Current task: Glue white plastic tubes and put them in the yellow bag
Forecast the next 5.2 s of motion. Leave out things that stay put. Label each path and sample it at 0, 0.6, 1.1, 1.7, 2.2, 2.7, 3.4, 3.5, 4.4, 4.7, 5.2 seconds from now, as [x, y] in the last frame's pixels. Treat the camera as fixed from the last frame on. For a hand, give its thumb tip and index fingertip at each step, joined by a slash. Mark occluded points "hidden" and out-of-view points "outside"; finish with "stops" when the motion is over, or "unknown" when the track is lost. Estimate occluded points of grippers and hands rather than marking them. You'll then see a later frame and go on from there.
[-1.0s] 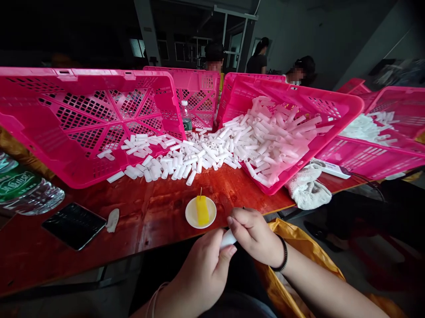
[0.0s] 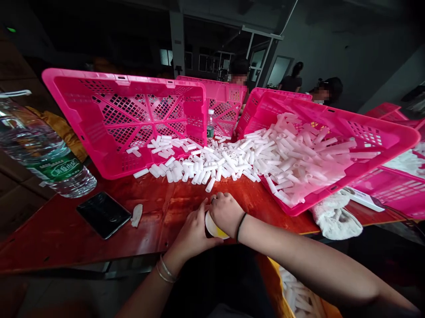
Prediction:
thin wooden stick: [226, 203] [226, 206] [226, 204] [237, 225] [226, 229] [229, 220] hidden hidden [222, 202] stops
white plastic tube: hidden hidden hidden hidden hidden hidden hidden hidden [251, 196] [230, 211] [227, 209]
short white plastic cap: hidden hidden hidden hidden hidden hidden hidden hidden [175, 197] [183, 210] [208, 218]
left hand: [223, 241]/[207, 199] [220, 244]/[208, 200] [220, 243]/[208, 199] [220, 242]/[209, 199] [223, 244]/[209, 200] [223, 246]/[209, 199] [221, 252]/[207, 203] [209, 239]/[196, 199] [171, 198]/[176, 188] [179, 215]/[185, 215] [220, 246]/[213, 209]
right hand: [213, 209]/[213, 209] [226, 204]/[227, 210] [225, 201]/[228, 205] [245, 221]/[241, 228] [235, 229]/[229, 229] [238, 220]/[232, 223] [221, 204]/[220, 207] [220, 197]/[220, 196] [254, 200]/[253, 196] [237, 215]/[229, 205] [233, 213]/[226, 203]

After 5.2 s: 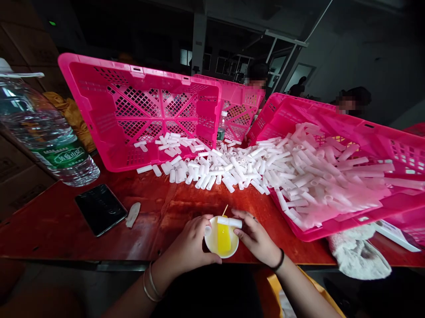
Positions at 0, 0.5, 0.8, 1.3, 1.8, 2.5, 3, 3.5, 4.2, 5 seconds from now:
white plastic tube: [230, 222] [230, 224] [230, 225] [231, 224] [236, 224] [249, 243] [256, 281] hidden hidden hidden
short white plastic cap: [208, 229] [207, 230] [207, 231] [207, 230] [204, 226] [227, 243] [236, 297] hidden hidden hidden
white plastic tube: hidden hidden hidden hidden hidden hidden hidden hidden [245, 219] [231, 229]
short white plastic cap: hidden hidden hidden hidden hidden hidden hidden hidden [170, 199] [207, 229]
left hand: [218, 264]/[215, 219] [218, 264]/[215, 224] [218, 263]/[214, 226] [219, 263]/[215, 223] [216, 247]/[208, 223] [222, 247]/[228, 237] [250, 275]/[256, 299] [157, 204]/[157, 200] [170, 201]/[171, 197] [215, 263]/[214, 223]
right hand: [236, 228]/[230, 215] [237, 225]/[232, 218] [237, 228]/[232, 217] [239, 230]/[232, 220] [249, 233]/[240, 227] [248, 251]/[243, 240] [251, 249]/[254, 275] [284, 251]/[282, 242] [251, 221]/[244, 209] [237, 234]/[231, 225]

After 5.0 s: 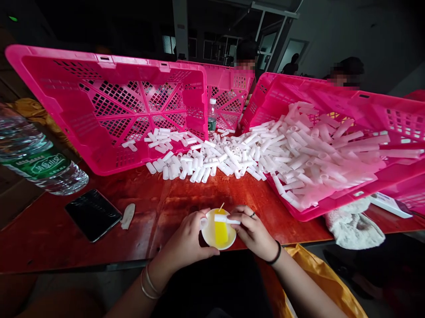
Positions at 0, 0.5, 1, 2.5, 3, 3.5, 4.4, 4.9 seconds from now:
white plastic tube: [227, 219] [227, 219] [226, 220] [236, 232] [238, 246] [329, 302] hidden hidden
short white plastic cap: [204, 222] [204, 221] [204, 221] [194, 217] [222, 248] [314, 305] hidden hidden
white plastic tube: hidden hidden hidden hidden hidden hidden [233, 182] [227, 221]
short white plastic cap: hidden hidden hidden hidden hidden hidden [174, 198] [199, 227]
left hand: [214, 253]/[210, 215] [215, 253]/[210, 215] [216, 253]/[210, 214] [189, 209]/[198, 208] [227, 258]/[225, 258] [182, 236]/[185, 212] [171, 201]/[175, 198] [214, 264]/[205, 215]
right hand: [234, 223]/[227, 216] [233, 223]/[226, 217] [235, 226]/[228, 219] [241, 243]/[238, 229] [244, 241]/[237, 247] [319, 277]/[324, 279] [232, 182]/[235, 181] [235, 228]/[228, 220]

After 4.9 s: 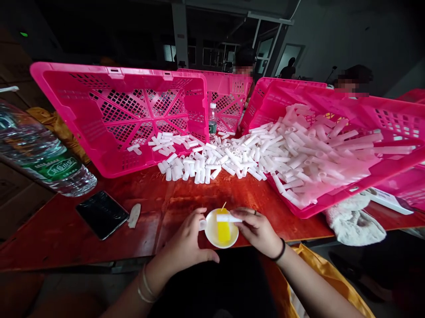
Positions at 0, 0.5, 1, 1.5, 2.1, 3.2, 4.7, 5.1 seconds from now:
left hand: [218, 259]/[208, 213] [221, 253]/[215, 216] [221, 252]/[215, 216] [219, 251]/[213, 219] [207, 225]/[209, 218] unknown
right hand: [238, 225]/[230, 217] [237, 228]/[231, 221] [238, 228]/[232, 222] [237, 229]/[235, 225] [244, 226]/[241, 218] [220, 175]/[213, 173] [239, 235]/[231, 228] [237, 234]/[231, 228]

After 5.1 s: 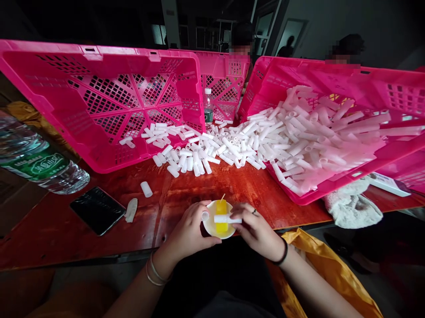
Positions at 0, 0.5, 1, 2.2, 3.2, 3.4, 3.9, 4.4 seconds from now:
white plastic tube: [228, 219] [234, 213] [239, 224] hidden hidden hidden hidden hidden
short white plastic cap: [205, 216] [203, 210] [219, 225] hidden hidden hidden hidden hidden
short white plastic cap: [146, 189] [146, 189] [146, 189] [146, 189] [188, 215] [189, 214] [204, 218] [205, 219]
left hand: [217, 241]/[211, 216] [201, 217]/[206, 206] [208, 229]/[217, 216] [158, 211]/[160, 203] [181, 217]/[191, 212] [188, 219]/[193, 212] [217, 242]/[211, 209] [219, 241]/[211, 213]
right hand: [236, 224]/[229, 219] [240, 220]/[238, 212] [243, 227]/[239, 223] unknown

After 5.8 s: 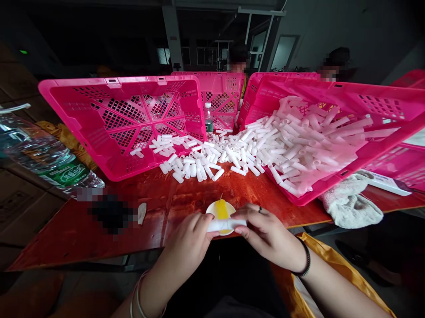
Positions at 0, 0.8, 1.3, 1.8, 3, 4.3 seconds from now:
white plastic tube: [234, 224] [313, 259] hidden hidden hidden hidden
short white plastic cap: [214, 226] [304, 267] hidden hidden hidden hidden
white plastic tube: [218, 175] [218, 175] [218, 177] [224, 206] [228, 220] [242, 234]
short white plastic cap: hidden hidden [177, 185] [197, 211] [207, 216] [238, 243]
left hand: [213, 230]/[215, 220] [193, 213]/[194, 199] [177, 187]/[181, 185] [197, 214]/[202, 212] [222, 238]/[213, 208] [252, 246]/[254, 252]
right hand: [237, 226]/[230, 223] [293, 235]/[296, 238] [225, 174]/[218, 172] [237, 210]/[225, 204] [239, 225]/[231, 220] [244, 220]/[250, 240]

